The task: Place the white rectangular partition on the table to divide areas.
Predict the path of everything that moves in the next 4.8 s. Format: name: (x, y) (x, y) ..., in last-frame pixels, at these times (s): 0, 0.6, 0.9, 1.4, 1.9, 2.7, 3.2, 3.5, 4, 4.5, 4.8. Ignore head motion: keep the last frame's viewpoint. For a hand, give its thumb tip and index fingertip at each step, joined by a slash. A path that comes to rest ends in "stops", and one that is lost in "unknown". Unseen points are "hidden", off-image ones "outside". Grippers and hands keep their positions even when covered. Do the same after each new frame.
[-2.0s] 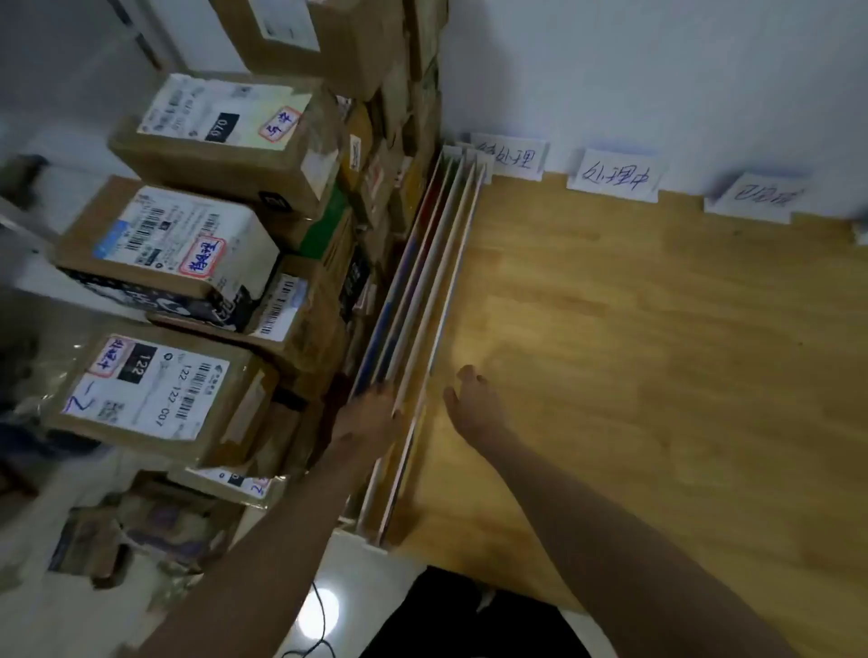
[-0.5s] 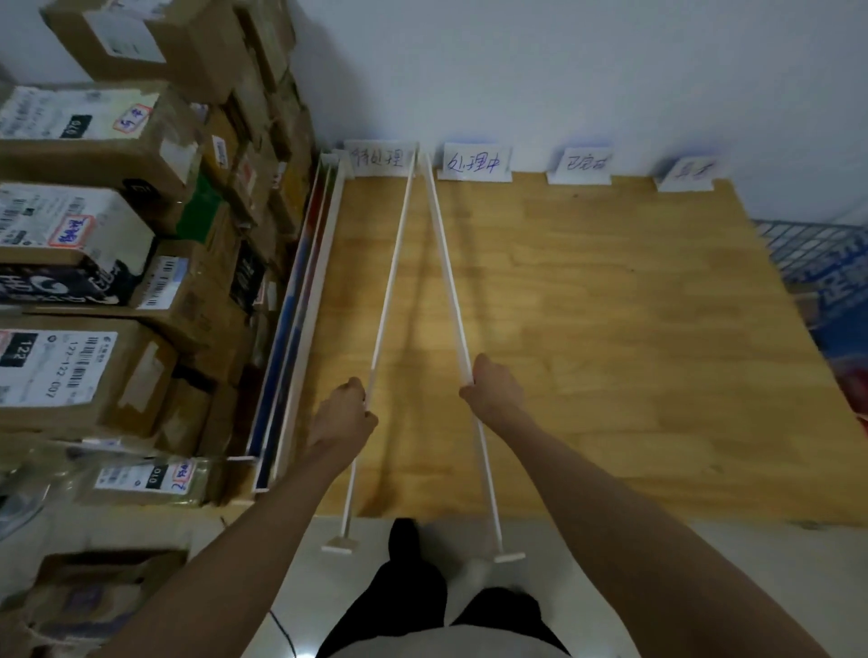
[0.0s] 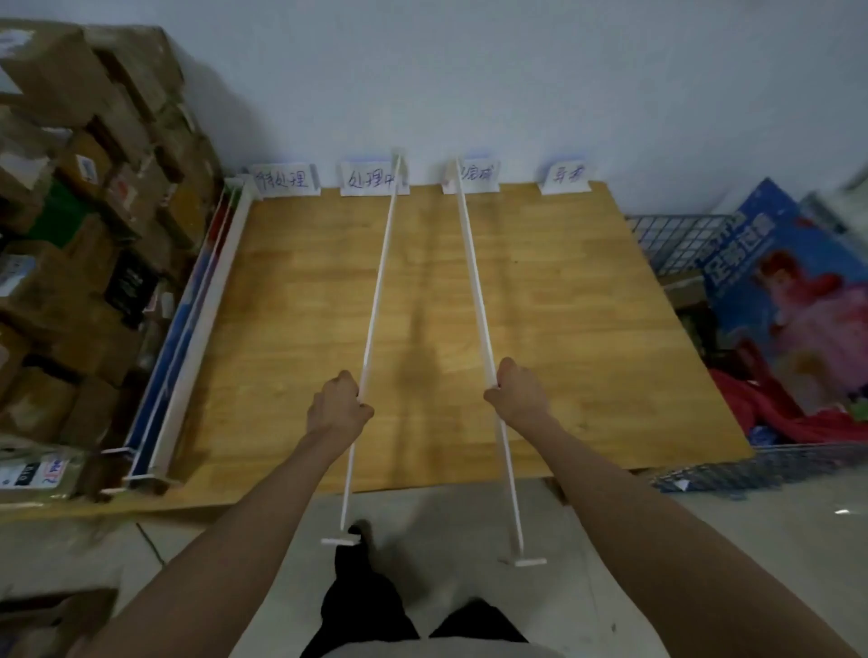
white partition strip: (484, 332) (613, 309) (643, 290) (663, 282) (658, 277) (659, 282) (658, 283) (659, 275) stops
white partition strip with colored side: (372, 326) (480, 295) (514, 282) (536, 282) (548, 286) (549, 291) (547, 294) (553, 282) stops
left hand: (362, 406)/(353, 395) (476, 368)/(467, 357) (515, 341)/(506, 331) (552, 335)/(543, 327) (574, 338)/(564, 331) (580, 337)/(570, 330) (582, 334)/(566, 328) (578, 299)/(555, 295) (507, 270)/(479, 256) (348, 340)/(318, 328) (274, 377)/(245, 365)
right hand: (492, 390)/(505, 382) (616, 357)/(631, 353) (647, 333)/(660, 328) (672, 315)/(685, 311) (672, 309)/(682, 304) (677, 316)/(687, 311) (678, 312)/(689, 308) (684, 277)/(693, 268) (599, 237)/(590, 221) (462, 292)/(459, 266) (389, 321)/(389, 294)

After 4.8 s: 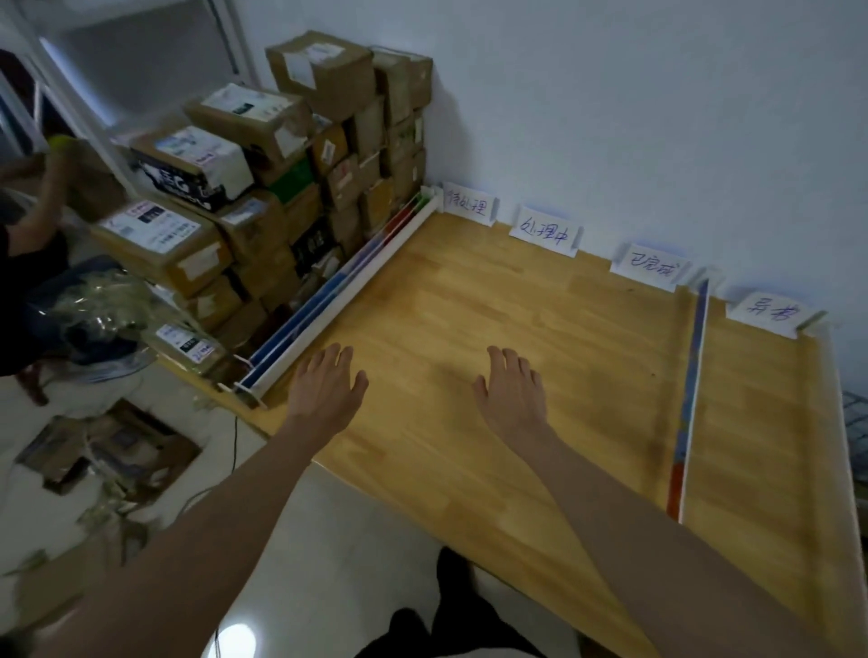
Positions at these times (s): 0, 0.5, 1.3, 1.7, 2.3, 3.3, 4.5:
white partition strip with colored side: (350, 289) (350, 289) (357, 283) (360, 287) (386, 305) (508, 373) (548, 367)
white partition strip with colored side: (342, 285) (342, 285) (342, 285) (342, 285) (335, 292) (393, 319) (437, 320)
left hand: (362, 371)/(348, 349) (325, 316)/(317, 305) (305, 315)/(308, 311) (301, 319)/(305, 318) (291, 325)/(297, 318) (349, 351)/(354, 342) (413, 354)/(410, 345)
right hand: (480, 374)/(493, 349) (413, 322)/(425, 310) (329, 297)/(346, 303) (328, 305)/(341, 308) (362, 323)/(378, 322) (477, 395)/(495, 394) (536, 387)/(545, 388)

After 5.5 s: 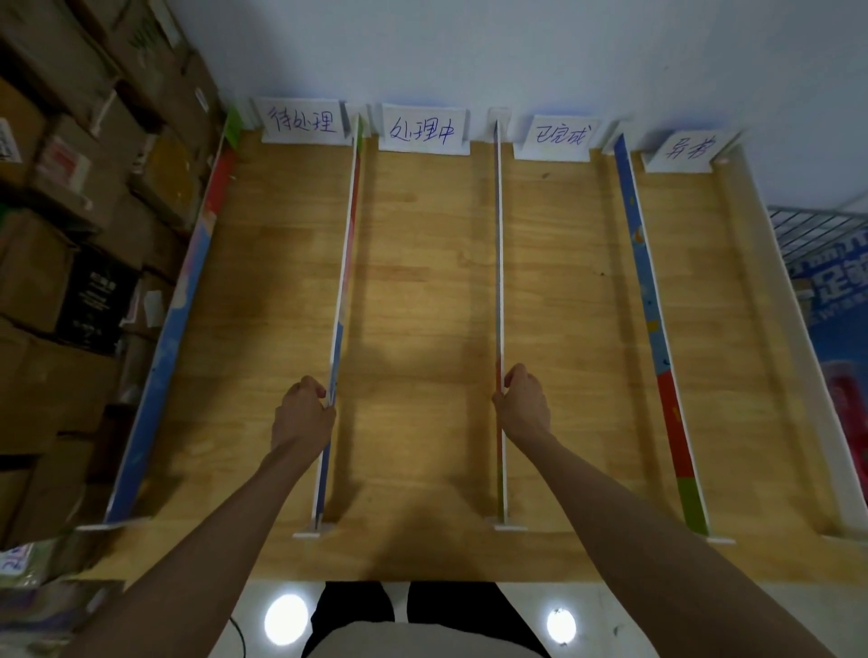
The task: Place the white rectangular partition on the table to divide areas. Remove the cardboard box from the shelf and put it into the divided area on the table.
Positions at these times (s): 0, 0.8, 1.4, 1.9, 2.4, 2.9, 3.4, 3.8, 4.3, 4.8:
left hand: (329, 407)/(321, 393) (343, 398)/(322, 390) (243, 365)/(224, 362) (127, 417)/(97, 376) outside outside outside outside outside outside
right hand: (501, 393)/(507, 385) (500, 387)/(518, 379) (455, 323)/(465, 298) (352, 369)/(364, 326) (199, 483)/(223, 419) outside outside outside outside outside

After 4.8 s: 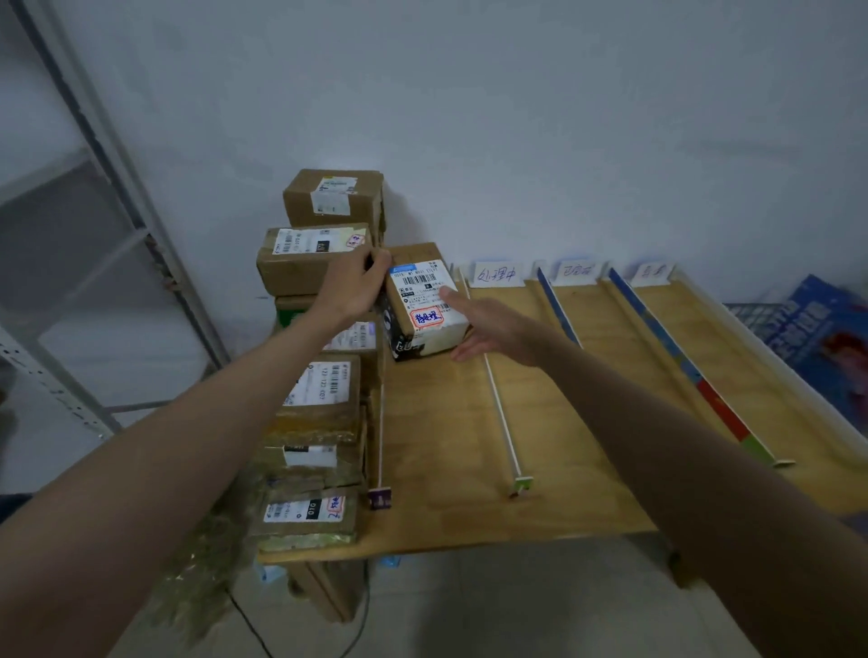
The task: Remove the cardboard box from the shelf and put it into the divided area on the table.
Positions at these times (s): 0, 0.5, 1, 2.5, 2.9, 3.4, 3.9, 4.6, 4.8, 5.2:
small black-and-white sided cardboard box: (423, 301) (517, 352) (530, 338) (446, 299) stops
left hand: (387, 249)/(389, 268) (454, 329)/(436, 319) (471, 342)/(448, 338) (420, 297)/(409, 295) (424, 299)/(413, 300) (446, 299)/(432, 298) (466, 349)/(447, 340) (383, 330)/(369, 322) (314, 344)/(297, 335) (269, 385)/(257, 392)
right hand: (439, 289)/(433, 319) (542, 336)/(532, 367) (552, 327)/(543, 348) (454, 283)/(461, 297) (465, 282)/(473, 283) (502, 298)/(504, 293) (531, 325)/(533, 315) (456, 330)/(464, 325) (402, 349)/(414, 350) (338, 377)/(348, 405)

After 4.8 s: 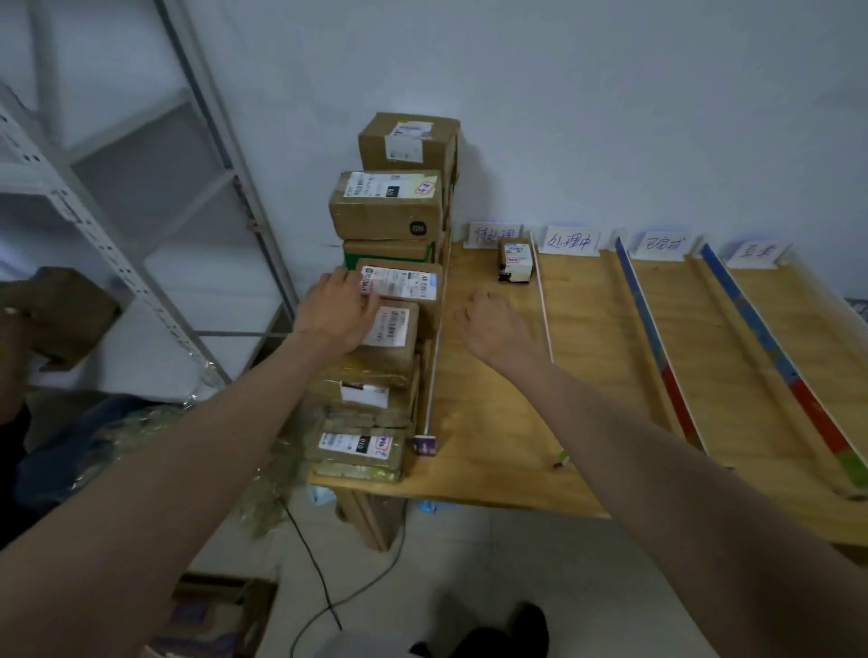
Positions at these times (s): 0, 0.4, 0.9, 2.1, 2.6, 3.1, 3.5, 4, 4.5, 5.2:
taped cardboard box labeled 122: (377, 339) (368, 335) (388, 347) (496, 401) (540, 369) (590, 348) (593, 309) (578, 268) (565, 269) (566, 262)
left hand: (376, 287)/(360, 277) (332, 322)/(320, 328) (358, 343)/(341, 354) (491, 382)/(482, 394) (546, 350)/(535, 362) (602, 331)/(581, 345) (602, 292)/(585, 305) (584, 252)/(569, 263) (572, 255)/(555, 265) (589, 274)/(552, 260)
right hand: (461, 301)/(473, 305) (395, 322)/(403, 351) (412, 334)/(424, 331) (552, 346)/(550, 348) (644, 358)/(648, 348) (696, 333)/(695, 320) (688, 297)/(687, 288) (657, 272)/(657, 262) (654, 275)/(656, 267) (650, 276)/(652, 269)

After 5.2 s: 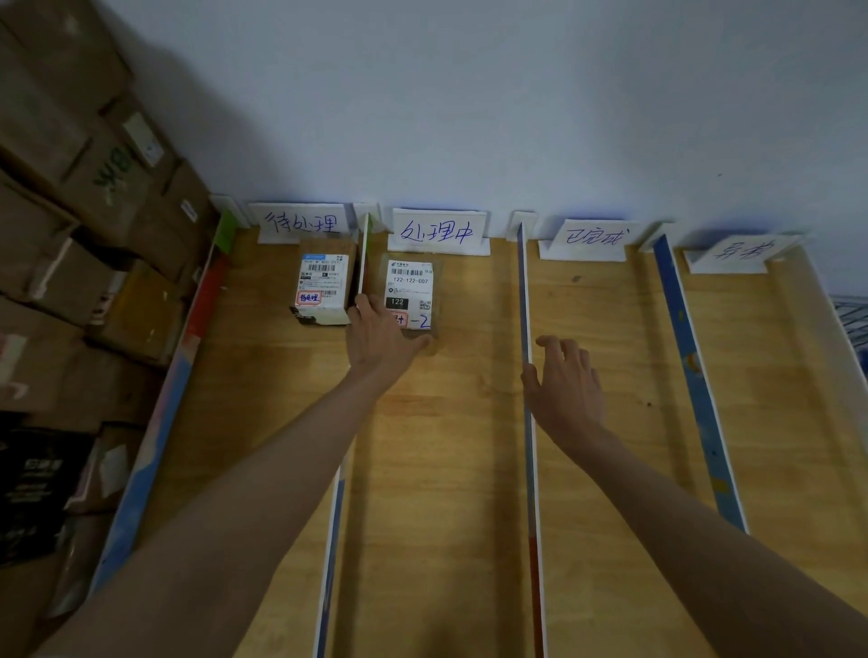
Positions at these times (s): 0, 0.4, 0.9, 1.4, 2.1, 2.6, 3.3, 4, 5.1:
taped cardboard box labeled 122: (408, 296) (402, 279) (400, 290) stops
Mi cardboard box labeled 070: outside outside outside outside outside outside outside outside (521, 641)
left hand: (434, 337)/(374, 302) (426, 317)/(367, 283) (370, 371)/(342, 330) outside outside outside outside unknown
right hand: (531, 364)/(542, 340) (534, 366)/(544, 340) (515, 396)/(524, 352) outside/(409, 632) outside outside outside unknown

